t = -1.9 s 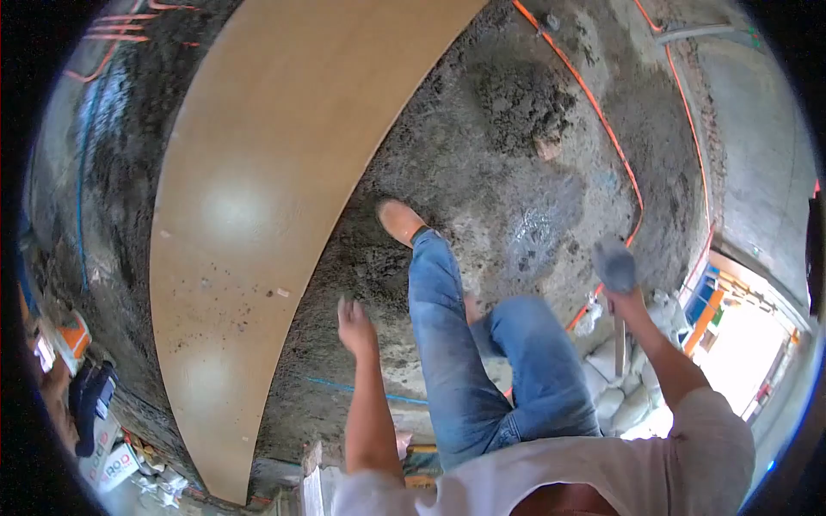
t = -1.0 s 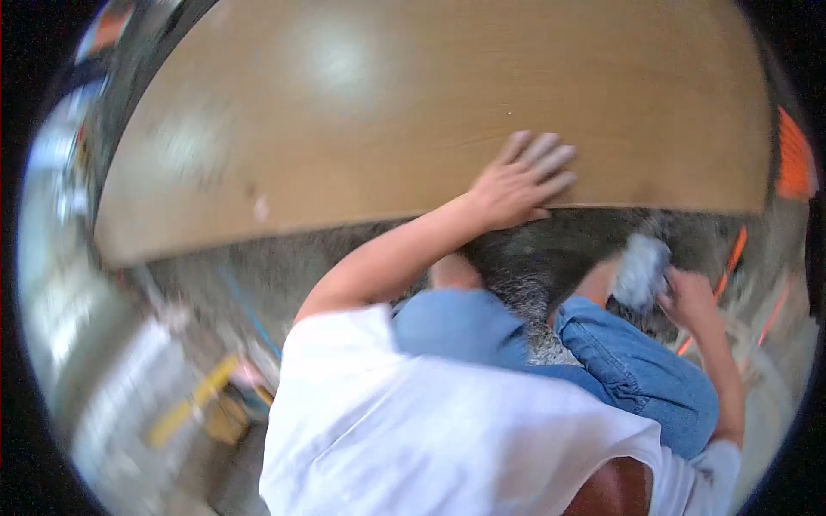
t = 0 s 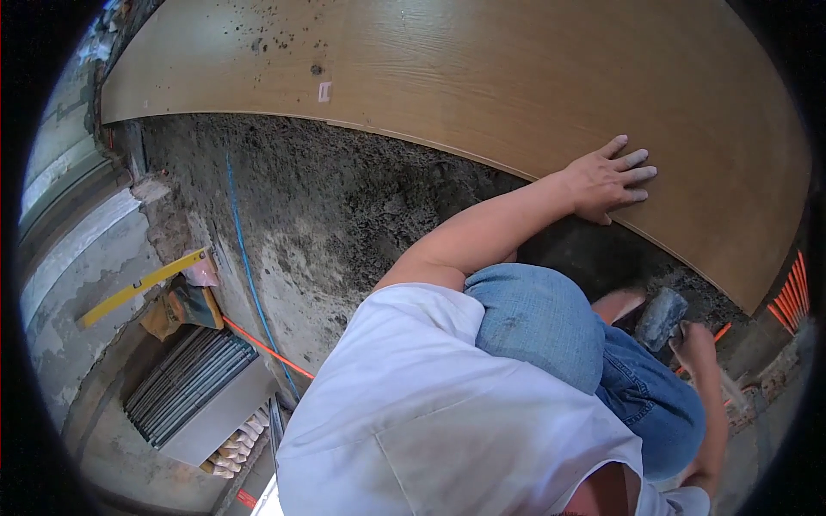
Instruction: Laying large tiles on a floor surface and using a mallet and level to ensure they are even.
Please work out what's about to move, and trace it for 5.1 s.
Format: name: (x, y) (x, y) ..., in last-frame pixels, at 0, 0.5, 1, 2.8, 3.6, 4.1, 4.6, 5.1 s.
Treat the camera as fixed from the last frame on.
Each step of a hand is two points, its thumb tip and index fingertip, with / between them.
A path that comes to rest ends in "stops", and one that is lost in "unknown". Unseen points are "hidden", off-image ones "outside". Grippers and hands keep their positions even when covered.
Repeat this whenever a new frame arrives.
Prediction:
rubber mallet with wooden handle: (670, 326) (664, 295) (458, 203) (541, 118) (678, 316) (682, 314) (729, 311) (724, 120)
left hand: (608, 222)/(644, 198) (612, 220)/(640, 196) (625, 225)/(645, 204) (590, 210)/(602, 184) (591, 211)/(622, 185) (594, 216)/(628, 191) (614, 219)/(639, 195) (444, 14)/outside
right hand: (683, 333)/(690, 329) (673, 317)/(678, 300) (469, 205)/(473, 196) (573, 159)/(586, 147) (697, 312)/(694, 314) (701, 310)/(699, 310) (736, 309)/(736, 311) (703, 137)/(702, 134)

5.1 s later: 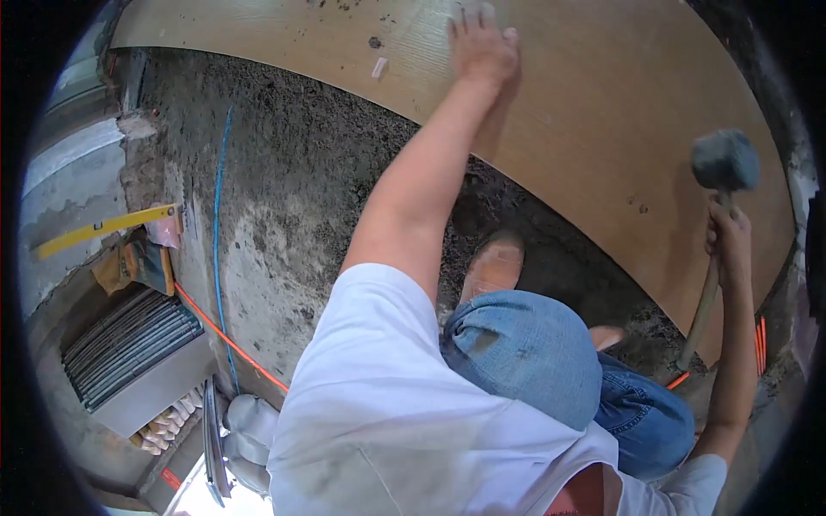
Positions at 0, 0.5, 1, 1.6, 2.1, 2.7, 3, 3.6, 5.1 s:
rubber mallet with wooden handle: (724, 196) (661, 126) (703, 94) (712, 90) (732, 282) (748, 243) (753, 250) (747, 254) (747, 254)
left hand: (520, 35)/(492, 6) (492, 18)/outside outside (473, 1)/outside (685, 177)/(701, 153) (689, 175)/(706, 153) (689, 176)/(706, 155) (671, 124)/(681, 105) (574, 232)/(579, 227)
right hand: (709, 208)/(707, 205) (663, 138)/(667, 118) (688, 95)/(686, 101) (692, 83)/(687, 91) (723, 267)/(709, 266) (741, 228)/(727, 226) (745, 232)/(731, 228) (701, 366)/(697, 365) (650, 284)/(640, 279)

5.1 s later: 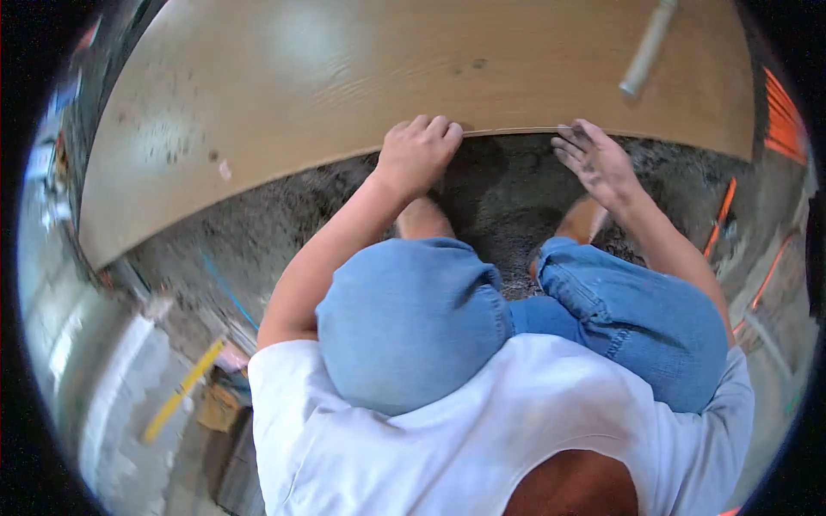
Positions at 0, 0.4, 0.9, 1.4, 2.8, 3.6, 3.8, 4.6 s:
thin white guide string: (497, 130) (339, 154) (252, 183) (274, 182) (614, 140) (610, 139) (619, 137) (604, 120)
left hand: (445, 145)/(445, 136) (270, 186)/(270, 173) (236, 197)/(233, 188) (249, 200)/(244, 194) (326, 161)/(321, 141) (354, 164)/(354, 136) (396, 151)/(388, 136) (402, 130)/(384, 135)
right hand: (586, 121)/(572, 124) (453, 148)/(448, 124) (280, 176)/(286, 172) (319, 168)/(329, 165) (727, 163)/(728, 160) (747, 164)/(748, 157) (753, 164)/(755, 161) (723, 155)/(705, 141)

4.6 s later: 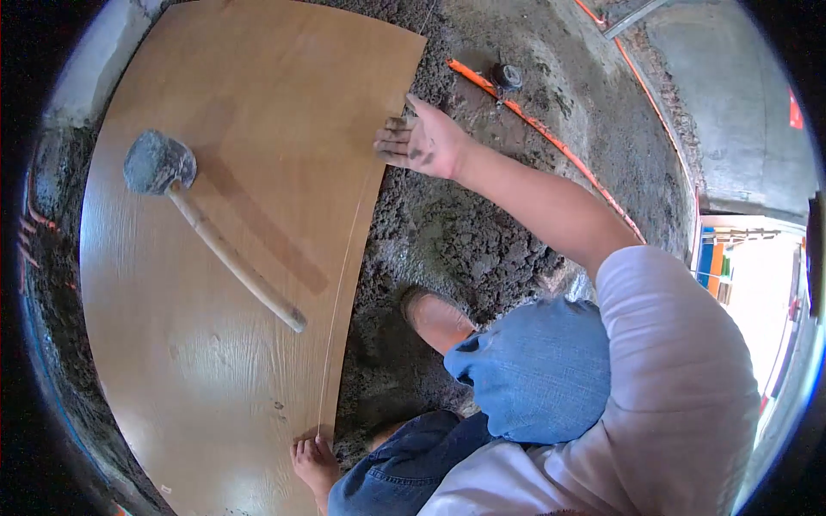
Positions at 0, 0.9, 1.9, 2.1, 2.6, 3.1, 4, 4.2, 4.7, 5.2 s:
rubber mallet with wooden handle: (179, 197) (179, 197) (179, 197) (179, 197) (179, 197) (179, 197) (179, 197) (179, 197) (201, 161) (202, 273)
thin white guide string: (338, 294) (338, 288) (328, 342) (328, 360) (346, 390) hidden hidden hidden hidden hidden
left hand: (317, 437)/(317, 446) (317, 440)/(316, 449) (319, 430)/(316, 440) (321, 430)/(319, 440) (338, 463)/(336, 469) (356, 483)/(350, 477) outside (418, 514)/(409, 511) outside/(393, 513) (240, 474)/(229, 482)
right hand: (411, 95)/(389, 124) (423, 31)/(426, 48) (352, 271)/(360, 280) (355, 378)/(373, 374) (456, 296)/(468, 281) (491, 249)/(487, 237) (348, 515)/(351, 504) (317, 420)/(323, 405) (210, 173)/(225, 178) (217, 262)/(252, 265)

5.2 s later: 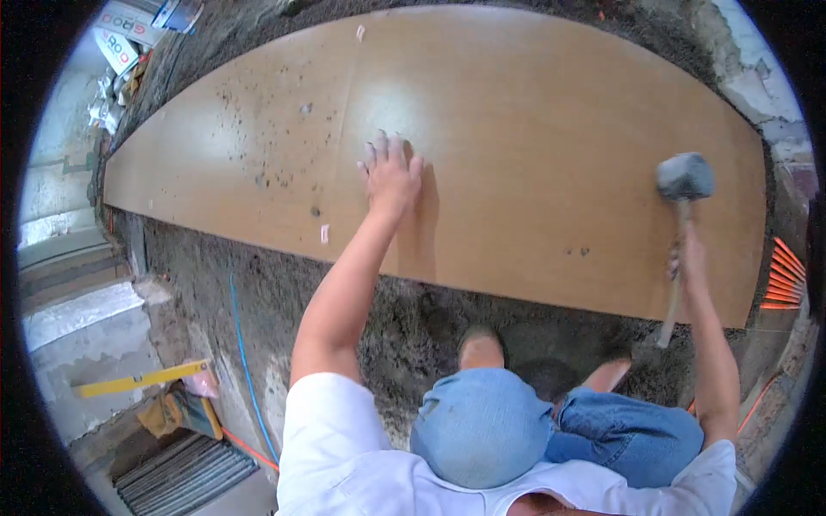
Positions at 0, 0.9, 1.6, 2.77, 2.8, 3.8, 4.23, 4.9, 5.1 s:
rubber mallet with wooden handle: (684, 209) (518, 52) (635, 105) (752, 216) (752, 218) (725, 288) (696, 280) (628, 238) (579, 195)
left hand: (416, 158)/(392, 136) (385, 108)/(357, 102) (395, 101)/(373, 90) (606, 119)/(600, 87) (605, 118)/(600, 87) (555, 210)/(561, 172) (420, 216)/(388, 189) (381, 150)/(344, 145) (378, 161)/(342, 155)
right hand: (689, 223)/(678, 245) (521, 64)/(525, 92) (636, 112)/(626, 132) (750, 219)/(739, 219) (750, 223)/(740, 223) (718, 300)/(705, 297) (697, 294)/(685, 308) (641, 249)/(638, 267) (588, 205)/(592, 228)

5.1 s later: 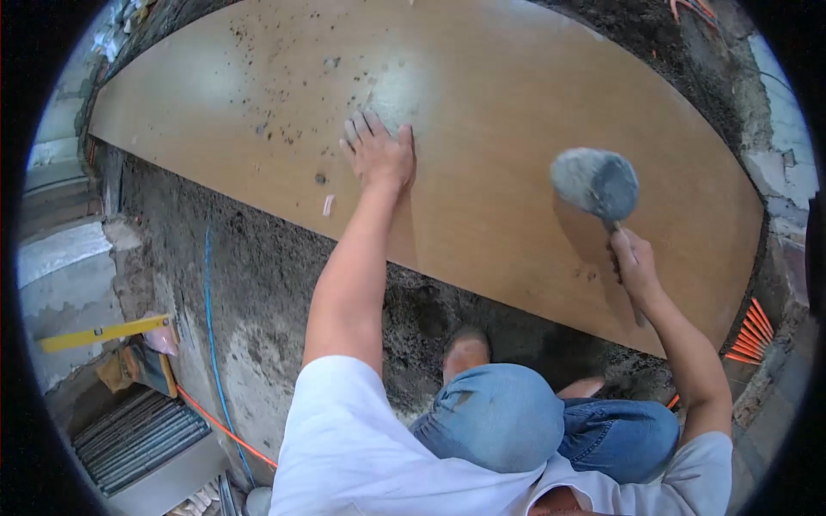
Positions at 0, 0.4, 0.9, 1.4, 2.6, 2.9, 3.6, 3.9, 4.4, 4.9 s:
rubber mallet with wooden handle: (610, 223) (552, 126) (540, 61) (569, 70) (549, 179) (531, 165) (592, 83) (672, 169) (744, 228) (748, 270)
right hand: (615, 234)/(610, 256) (566, 137)/(569, 166) (545, 65)/(546, 93) (572, 77)/(564, 100) (565, 197)/(563, 196) (545, 184)/(540, 194) (597, 93)/(584, 102) (672, 190)/(654, 197) (740, 238)/(728, 234) (746, 274)/(734, 271)

